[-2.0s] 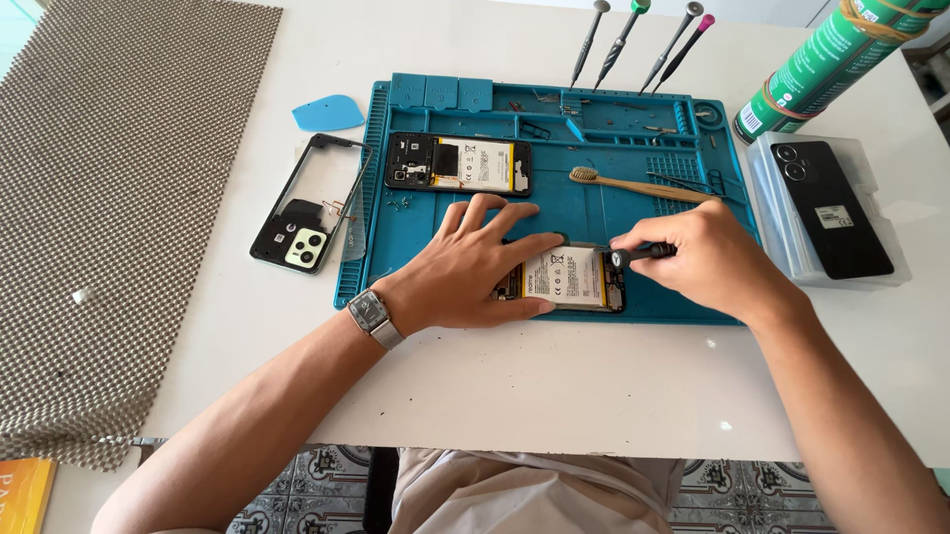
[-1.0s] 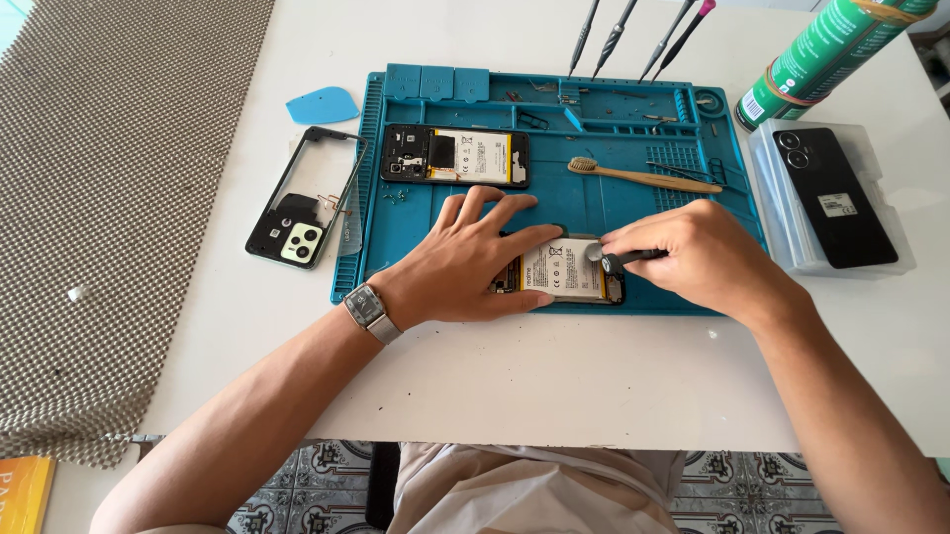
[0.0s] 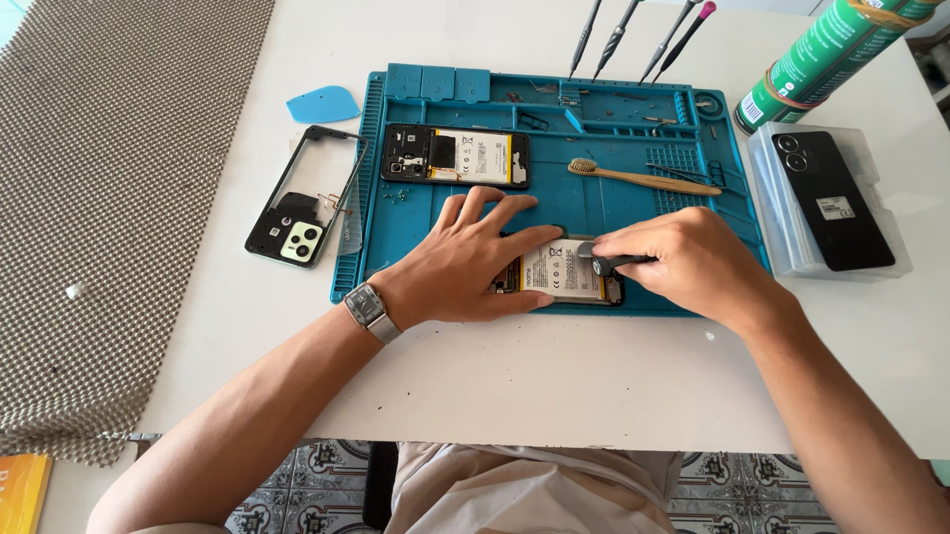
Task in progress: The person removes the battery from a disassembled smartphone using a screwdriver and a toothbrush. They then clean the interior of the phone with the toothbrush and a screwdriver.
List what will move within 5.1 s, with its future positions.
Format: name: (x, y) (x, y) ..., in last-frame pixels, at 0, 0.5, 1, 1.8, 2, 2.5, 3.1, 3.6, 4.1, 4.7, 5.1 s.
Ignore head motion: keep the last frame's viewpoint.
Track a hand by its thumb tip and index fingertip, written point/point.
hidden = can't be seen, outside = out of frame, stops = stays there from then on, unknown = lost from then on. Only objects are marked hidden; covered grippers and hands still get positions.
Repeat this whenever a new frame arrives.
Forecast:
black precision screwdriver: (622, 263) (630, 262) (597, 273) (616, 266) (609, 266) (594, 273) (603, 266) (624, 263) (602, 268) (610, 268) (616, 268)
small gray pry pick: (586, 251) (594, 252) (567, 254) (581, 250) (578, 250) (565, 253) (571, 249) (589, 251) (573, 250) (531, 249) (572, 260)
left hand: (544, 304)/(555, 232) (543, 307)/(553, 236) (541, 305)/(553, 234) (542, 306)/(553, 233) (542, 305)/(552, 234) (543, 305)/(554, 232) (542, 304)/(552, 233) (542, 305)/(553, 234) (542, 307)/(553, 234) (527, 314)/(529, 219) (532, 317)/(531, 235)
right hand: (621, 269)/(601, 247) (627, 269)/(606, 249) (613, 270)/(583, 256) (617, 262)/(594, 249) (622, 263)/(594, 251) (616, 268)/(584, 257) (618, 265)/(588, 250) (625, 259)/(603, 251) (620, 264)/(590, 253) (574, 265)/(544, 258) (613, 274)/(586, 252)

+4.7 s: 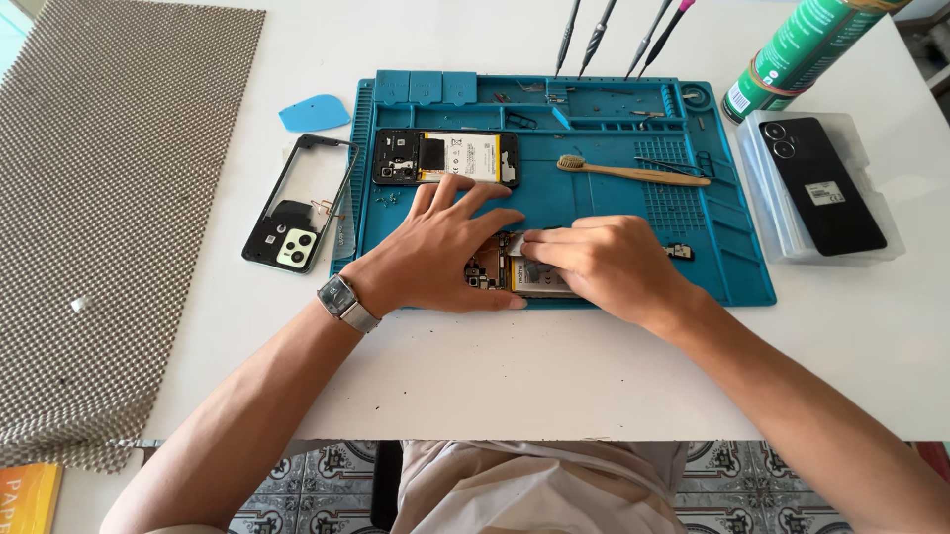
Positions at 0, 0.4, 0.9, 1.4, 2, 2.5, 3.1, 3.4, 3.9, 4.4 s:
opened smartphone with battery and copper shield: (531, 266) (541, 266) (555, 263) (547, 264) (541, 264) (542, 263) (537, 263) (538, 265) (535, 262) (530, 262)
black precision screwdriver: (594, 259) (599, 259) (616, 262) (592, 260) (572, 261) (572, 246) (577, 261) (583, 238) (574, 239) (559, 263)
small gray pry pick: (517, 245) (555, 253) hidden hidden hidden hidden hidden hidden hidden hidden
left hand: (515, 307)/(513, 215) (518, 310)/(514, 230) (533, 327)/(531, 297) (540, 343)/(514, 297) (540, 338)/(510, 295) (532, 338)/(495, 300) (533, 338)/(495, 299) (530, 340)/(504, 302) (529, 342)/(500, 305) (523, 328)/(471, 299)
right hand: (559, 258)/(529, 253) (597, 265)/(569, 244) (607, 282)/(592, 260) (573, 283)/(579, 259) (549, 280)/(557, 259) (546, 268)/(552, 250) (556, 275)/(563, 252) (559, 265)/(570, 250) (555, 264)/(568, 245) (546, 278)/(549, 256)

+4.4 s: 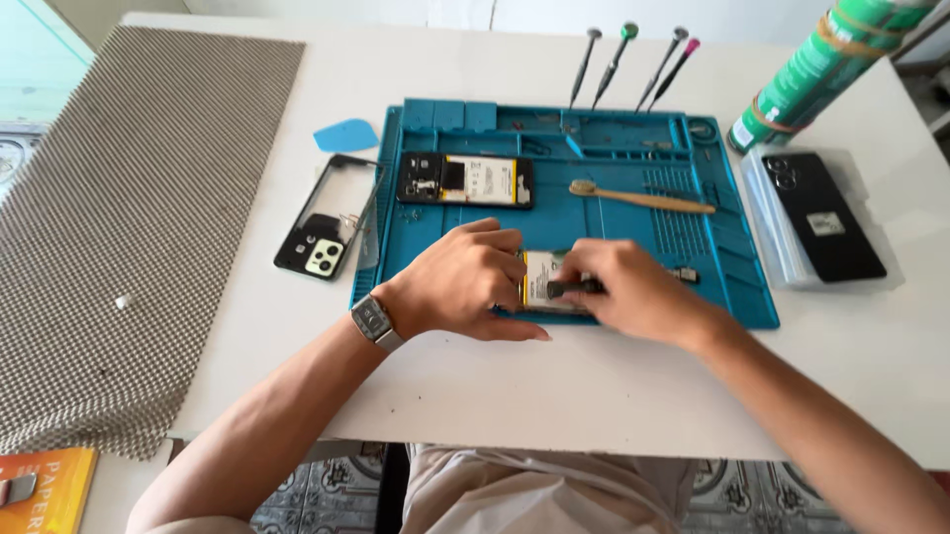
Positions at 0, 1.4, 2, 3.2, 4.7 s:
black precision screwdriver: (576, 286) (558, 275) (586, 286) (575, 301) (589, 280)
left hand: (540, 344)/(492, 314) (530, 334)/(525, 254) (529, 337)/(528, 253) (544, 347)/(534, 318) (539, 347)/(521, 320)
right hand: (563, 300)/(567, 279) (537, 289)/(539, 270) (573, 314)/(579, 297) (567, 322)/(566, 308) (576, 306)/(582, 293)

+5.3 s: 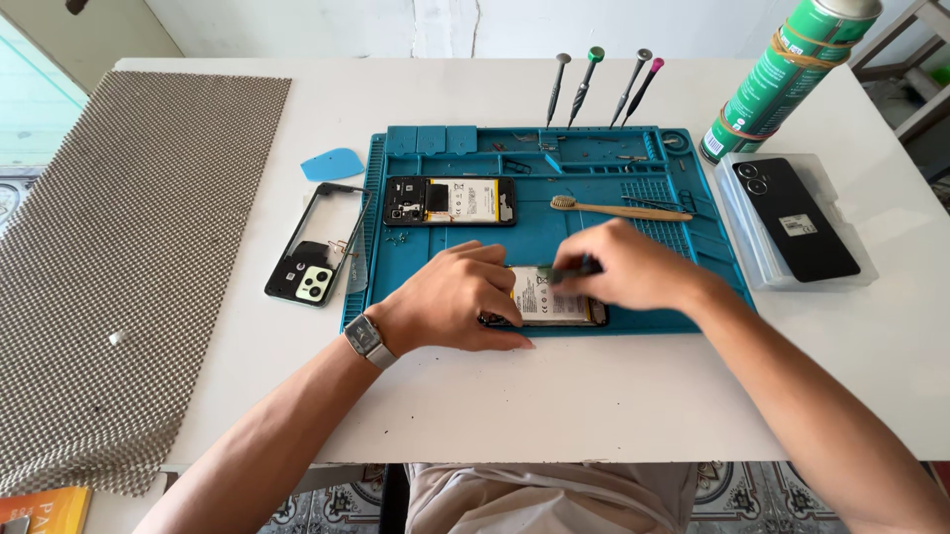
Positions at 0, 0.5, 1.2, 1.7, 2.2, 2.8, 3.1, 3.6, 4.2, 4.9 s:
opened smartphone with battery and copper shield: (539, 297) (538, 290) (538, 290) (538, 290) (538, 290) (533, 290) (529, 288) (537, 265) (529, 255) (519, 233)
black precision screwdriver: (576, 268) (651, 197) (650, 182) (652, 180) (590, 243) (564, 244) (559, 258) (584, 245) (567, 226) (563, 225)
left hand: (524, 350)/(505, 329) (478, 341)/(478, 253) (421, 214)/(391, 161) (427, 227)/(397, 158) (497, 284)/(484, 233) (491, 323)/(484, 258) (489, 321)/(482, 254) (501, 284)/(493, 215) (485, 299)/(483, 207) (494, 269)/(475, 179)
right hand: (554, 291)/(557, 279) (629, 210)/(639, 190) (645, 187)/(642, 178) (646, 186)/(642, 178) (578, 261)/(566, 256) (558, 299)/(553, 243) (560, 342)/(548, 256) (571, 304)/(568, 256) (549, 298)/(554, 226) (540, 270)/(563, 206)

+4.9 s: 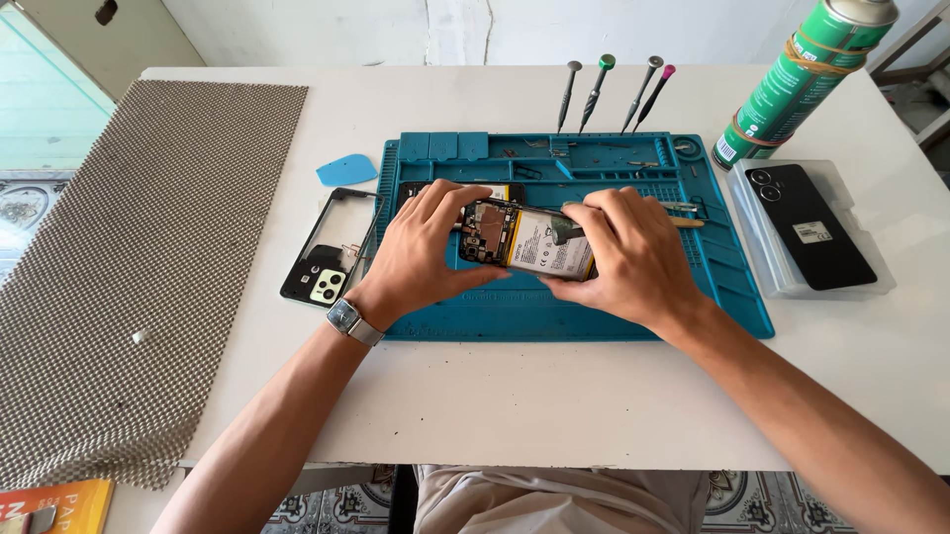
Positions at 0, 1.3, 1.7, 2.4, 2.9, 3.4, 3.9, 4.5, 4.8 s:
opened smartphone with battery and copper shield: (530, 240) (545, 278) (545, 277) (547, 276) (546, 274) (532, 231) (526, 262) (534, 289) (534, 293)
black precision screwdriver: (572, 233) (690, 167) (691, 182) (656, 223) (644, 200) (692, 212) stops
small gray pry pick: (648, 231) (648, 231) (648, 231) hidden hidden (582, 202) (584, 208) (562, 236) (564, 240)
left hand: (503, 276)/(485, 187) (516, 320)/(495, 247) (511, 319)/(498, 247) (508, 315)/(495, 242) (513, 306)/(499, 234) (476, 199)/(447, 161) (528, 245)/(528, 238) (543, 268)/(542, 256) (546, 272)/(545, 261)
right hand: (550, 277)/(572, 214) (694, 178)/(694, 163) (688, 191)/(685, 176) (654, 245)/(650, 228) (633, 203)/(640, 199) (582, 201)/(583, 211) (586, 207)/(585, 209) (568, 238)/(566, 239) (568, 243)/(568, 244)

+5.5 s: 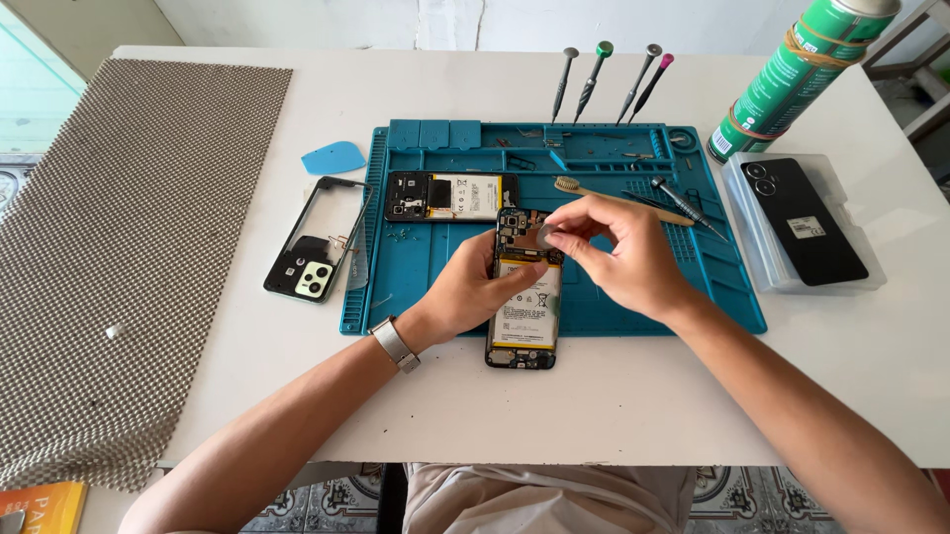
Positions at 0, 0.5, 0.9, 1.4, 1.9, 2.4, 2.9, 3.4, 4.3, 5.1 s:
opened smartphone with battery and copper shield: (524, 289) (526, 291) (525, 282) (483, 219) stops
small gray pry pick: (545, 237) (538, 237) (554, 222) (539, 236) (529, 256) stops
left hand: (542, 273)/(543, 257) (542, 274)/(539, 263) (537, 261)/(536, 251) (478, 210)/(477, 204) (475, 211)/(474, 202) (472, 207)/(475, 202) (469, 206)/(467, 203) (469, 207)/(467, 201) (474, 210)/(475, 207) (472, 209)/(475, 207)
right hand: (554, 242)/(552, 228) (546, 234)/(537, 225) (564, 217)/(557, 206) (546, 244)/(543, 230) (539, 272)/(537, 261) (538, 273)/(533, 263) (531, 270)/(532, 266) (532, 268)/(538, 272) (542, 274)/(532, 265) (538, 274)/(531, 267)

